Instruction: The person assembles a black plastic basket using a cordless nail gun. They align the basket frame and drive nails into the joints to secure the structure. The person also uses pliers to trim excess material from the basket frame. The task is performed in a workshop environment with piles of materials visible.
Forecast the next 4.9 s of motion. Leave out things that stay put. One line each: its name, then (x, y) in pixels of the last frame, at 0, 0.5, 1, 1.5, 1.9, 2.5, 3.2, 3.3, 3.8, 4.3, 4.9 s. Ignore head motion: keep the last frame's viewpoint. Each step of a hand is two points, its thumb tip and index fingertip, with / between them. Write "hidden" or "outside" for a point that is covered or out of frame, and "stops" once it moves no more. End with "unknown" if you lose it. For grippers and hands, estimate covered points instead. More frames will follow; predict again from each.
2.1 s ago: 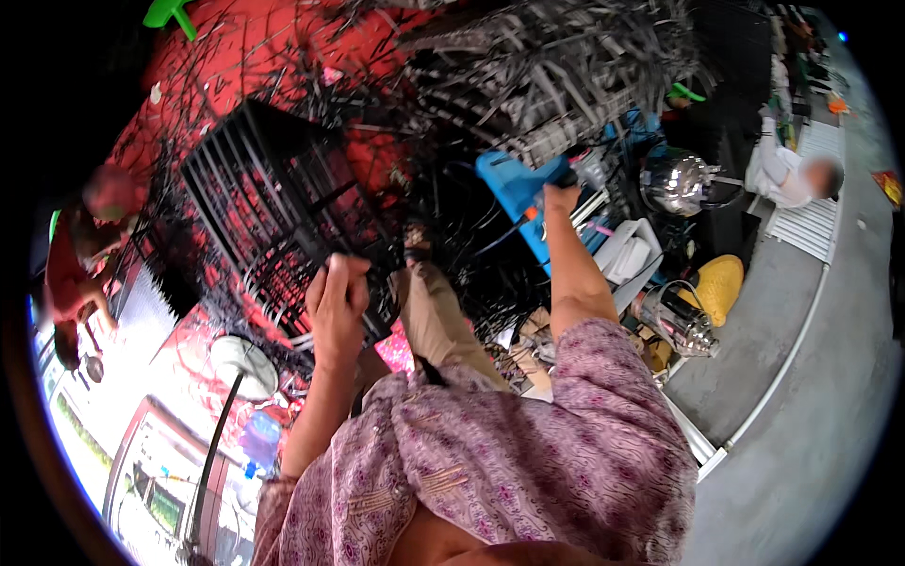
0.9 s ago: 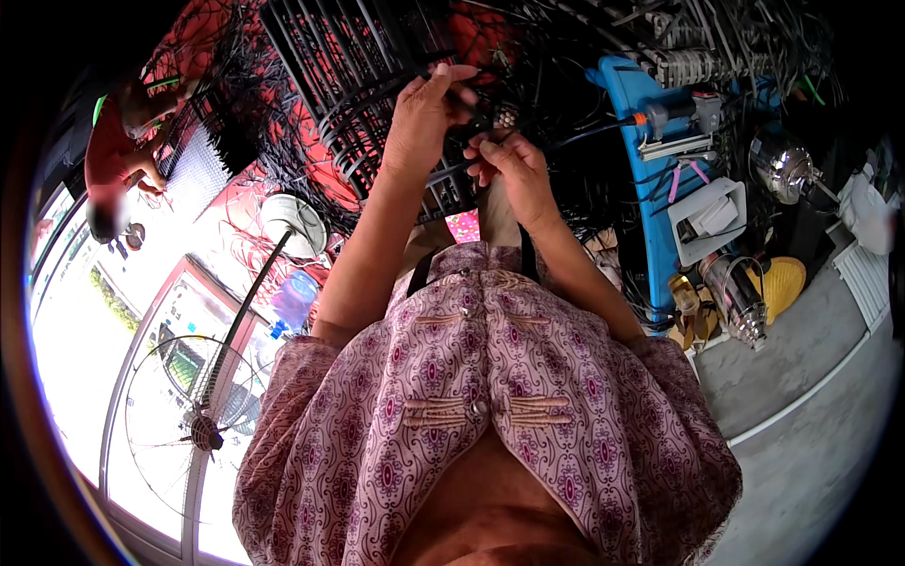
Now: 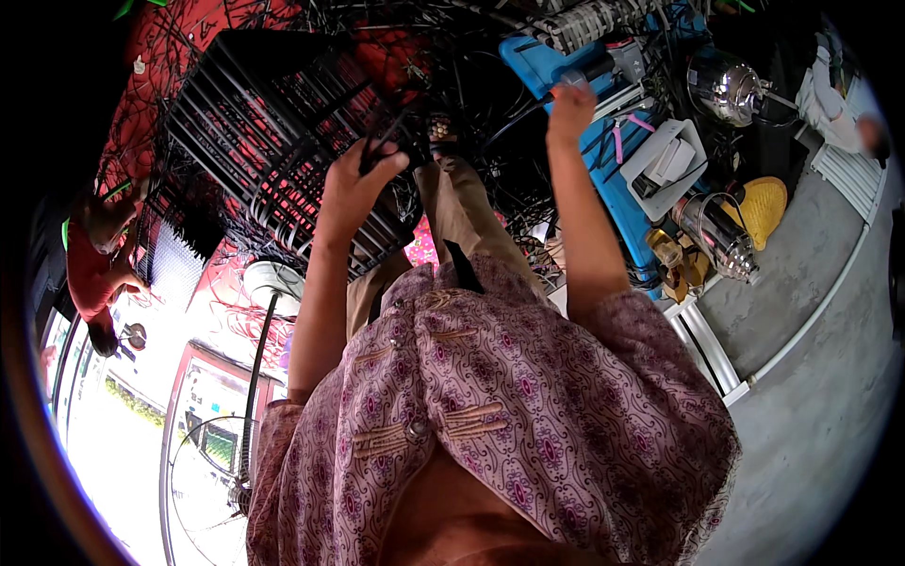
gray nail gun: (608, 71) (602, 68) (677, 185) (407, 417) (316, 477) (418, 382) (533, 131) (538, 130) (520, 107) (491, 125) (475, 144)
short black plastic strips: (375, 141) (344, 158) (348, 179) (325, 351) (212, 380) (293, 275) hidden hidden hidden hidden hidden
left hand: (394, 153)/(391, 151) (361, 171)/(377, 185) (378, 195)/(398, 211) (347, 382)/(422, 341) (341, 411)/(336, 345) (327, 317)/(305, 260) (486, 62)/(513, 83) (489, 61)/(513, 90) (462, 65)/(488, 77) (429, 91)/(460, 92) (412, 112)/(449, 111)
right hand: (555, 84)/(574, 79) (583, 64)/(598, 76) (678, 223)/(682, 178) (389, 403)/(396, 372) (254, 501)/(237, 497) (366, 417)/(285, 380) (618, 113)/(611, 91) (656, 142)/(659, 133) (627, 165)/(632, 169) (624, 123)/(620, 127) (610, 136)/(615, 133)

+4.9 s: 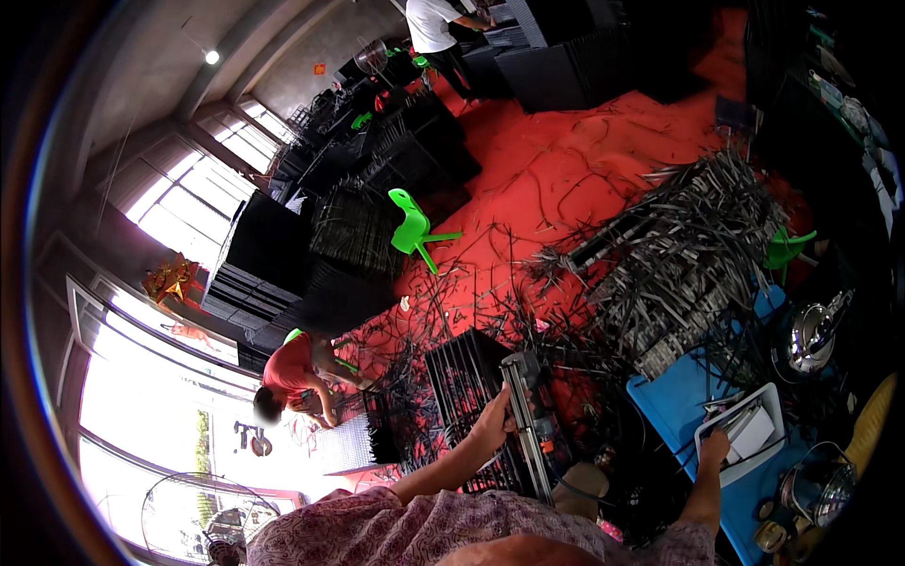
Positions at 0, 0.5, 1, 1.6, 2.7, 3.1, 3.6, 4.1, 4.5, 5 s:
gray nail gun: (523, 403) (517, 401) (526, 405) (519, 411) (528, 411) (526, 406) (548, 402) (551, 406) (548, 403) (555, 399)
strip of nails: hidden hidden (750, 439) (727, 446) (529, 400) (529, 402) hidden hidden hidden hidden
left hand: (503, 384)/(527, 393) (497, 388)/(518, 395) (502, 385)/(526, 395) (496, 393)/(520, 403) (515, 396)/(533, 409) (523, 401)/(529, 421) (532, 390)/(557, 398) (529, 385)/(554, 396) stops
right hand: (709, 439)/(714, 435) (712, 432)/(719, 433) (763, 439)/(767, 444) (740, 444)/(743, 449) (530, 410)/(533, 395) (533, 416)/(532, 403) (551, 435)/(566, 413) (691, 456)/(690, 454) (712, 434)/(714, 432) (708, 433)/(714, 429)

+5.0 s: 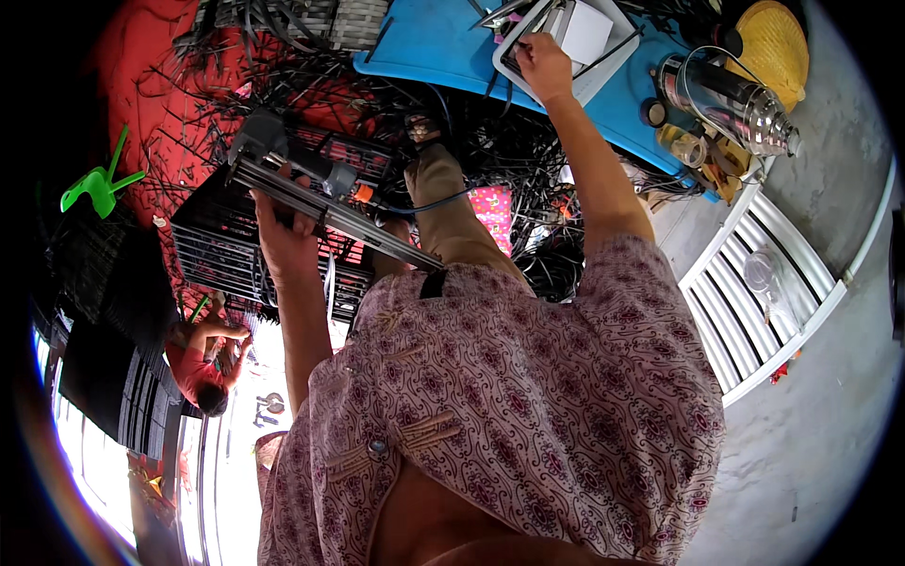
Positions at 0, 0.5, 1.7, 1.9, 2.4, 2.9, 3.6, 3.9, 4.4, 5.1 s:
gray nail gun: (294, 173) (301, 169) (294, 178) (293, 179) (288, 186) (278, 205) (220, 332) (217, 351) (222, 367) (187, 474)
left hand: (250, 194)/(287, 166) (255, 186)/(294, 163) (249, 196)/(285, 171) (250, 194)/(286, 170) (252, 193)/(287, 169) (243, 215)/(275, 187) (210, 330)/(233, 336) (208, 350)/(233, 354) (207, 363)/(226, 364) (165, 476)/(155, 452)
right hand: (523, 48)/(529, 40) (590, 45)/(590, 42) (591, 42)/(590, 43) (591, 40)/(591, 43) (603, 38)/(612, 43) (301, 139)/(295, 111) (189, 343)/(165, 339) (188, 363)/(165, 354) (192, 380)/(164, 357) (224, 481)/(138, 497)

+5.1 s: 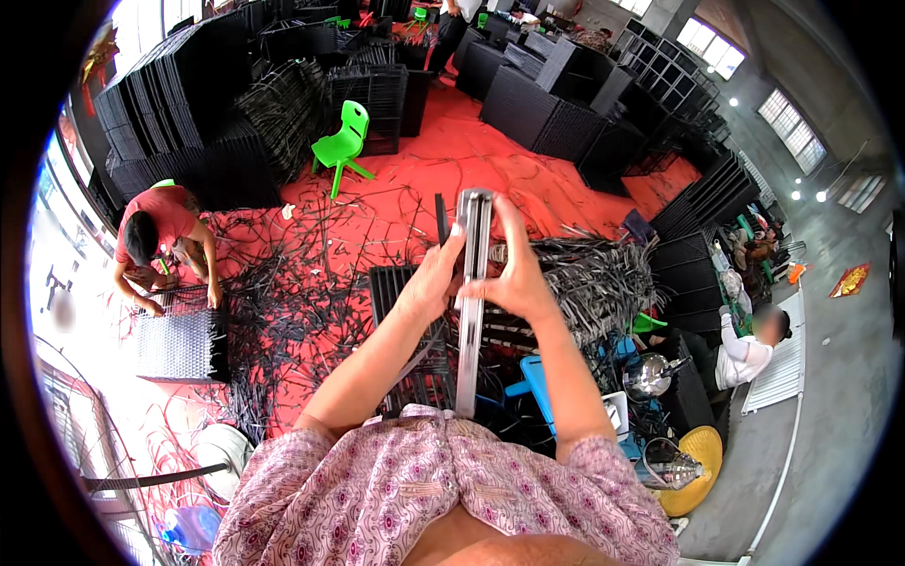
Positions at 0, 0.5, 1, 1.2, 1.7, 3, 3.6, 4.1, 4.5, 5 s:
black slatted basket frame: (410, 340) (410, 340) (410, 340) (410, 340) (410, 340) (410, 340) (410, 340) (410, 340) (410, 340) (397, 407)
gray nail gun: (474, 262) (469, 252) (516, 235) (544, 233) (553, 249) (487, 315) (519, 343) (514, 373) (502, 380) (478, 399)
short black plastic strips: (441, 219) (420, 179) (454, 202) (500, 283) (536, 315) (469, 275) (226, 331) (394, 372) stops
left hand: (454, 228)/(483, 242) (444, 191)/(479, 213) (498, 227)/(497, 214) (504, 305)/(518, 244) (518, 301)/(532, 249) (489, 301)/(500, 313) (229, 349)/(229, 346) (393, 374)/(414, 387) (392, 383)/(403, 395) (405, 374)/(397, 379)
right hand: (460, 297)/(500, 201) (464, 173)/(473, 145) (546, 103)/(538, 102) (570, 95)/(557, 101) (568, 101)/(556, 112) (514, 318)/(470, 314) (528, 347)/(518, 342) (514, 388)/(519, 388) (500, 409)/(508, 405) (476, 431)/(481, 414)

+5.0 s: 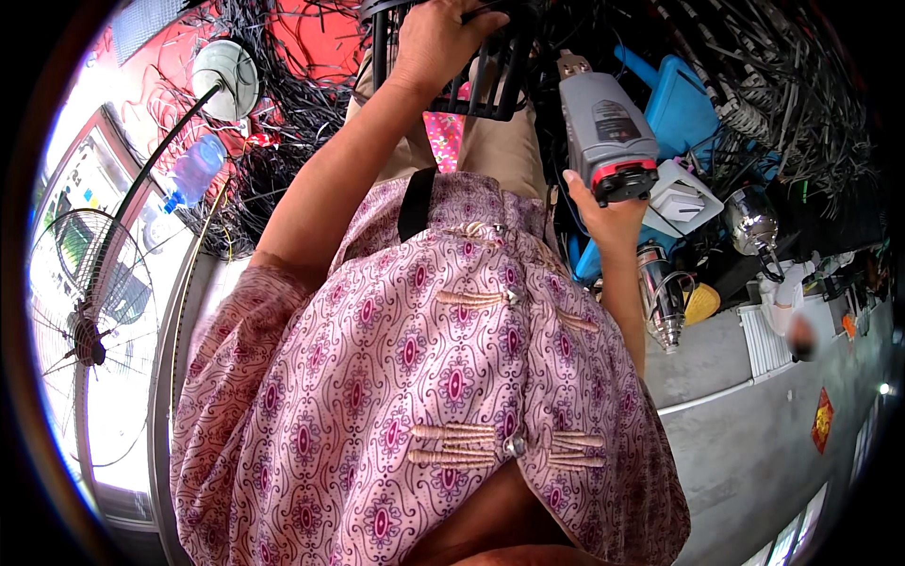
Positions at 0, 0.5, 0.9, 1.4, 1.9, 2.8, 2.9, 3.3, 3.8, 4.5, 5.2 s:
black slatted basket frame: (460, 57) (451, 63) (450, 56) (439, 55) (438, 54) (467, 22) (467, 22) (467, 22) (466, 27) (452, 37) (450, 37)
gray nail gun: (605, 130) (556, 130) (553, 113) (555, 111) (553, 114) (667, 176) (666, 174) (646, 162) (630, 151) (568, 106) (559, 102)
short black plastic strips: (477, 14) (469, 16) (475, 15) (474, 18) (474, 20) (258, 38) (273, 4) outside hidden hidden hidden
left hand: (500, 17)/(479, 16) (496, 19)/(472, 19) (505, 22)/(480, 15) (505, 25)/(484, 19) (504, 28)/(482, 22) outside outside outside (501, 19)/(484, 16) stops
right hand: (567, 178)/(593, 157) (553, 170)/(578, 137) (549, 158)/(584, 116) (550, 155)/(584, 110) (555, 155)/(586, 115) (639, 194)/(649, 196) (639, 190)/(648, 194) (616, 188)/(631, 184) (600, 189)/(615, 188) (566, 145)/(594, 104) (570, 142)/(592, 101)

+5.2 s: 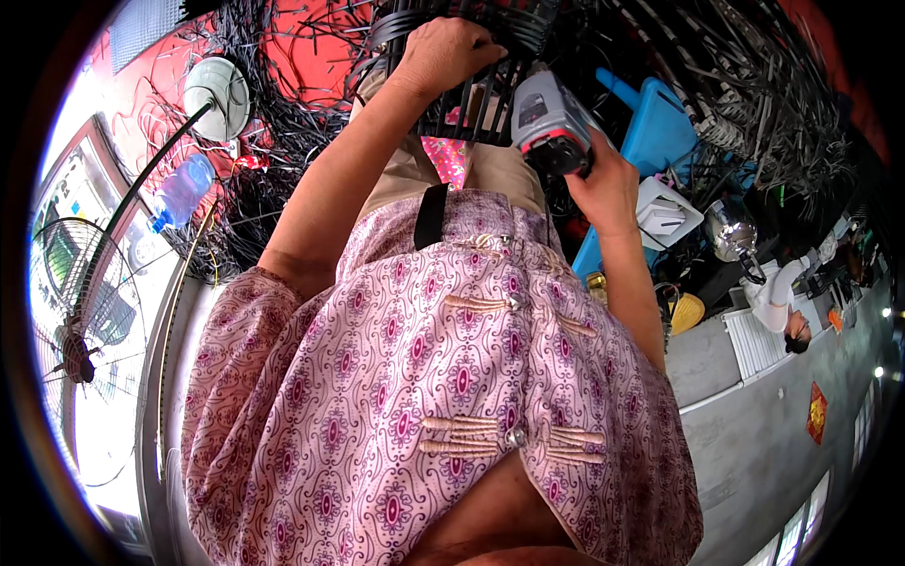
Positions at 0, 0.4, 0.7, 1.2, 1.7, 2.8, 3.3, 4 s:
black slatted basket frame: (464, 68) (476, 53) (513, 22) outside outside outside outside outside
gray nail gun: (552, 125) (594, 135) (627, 176) (686, 158) (700, 163) stops
left hand: (502, 51)/(484, 49) (503, 50)/(478, 45) (474, 76)/(463, 45) (363, 62)/(321, 37) (348, 41)/(350, 30) outside (372, 1)/outside (348, 8)/(341, 10)
right hand: (562, 160)/(581, 122) (572, 170)/(599, 151) (606, 181)/(632, 170) (663, 147)/(683, 162) (683, 140)/(690, 160) (552, 36)/(542, 39) (730, 168)/(737, 172) (770, 198)/(769, 198)

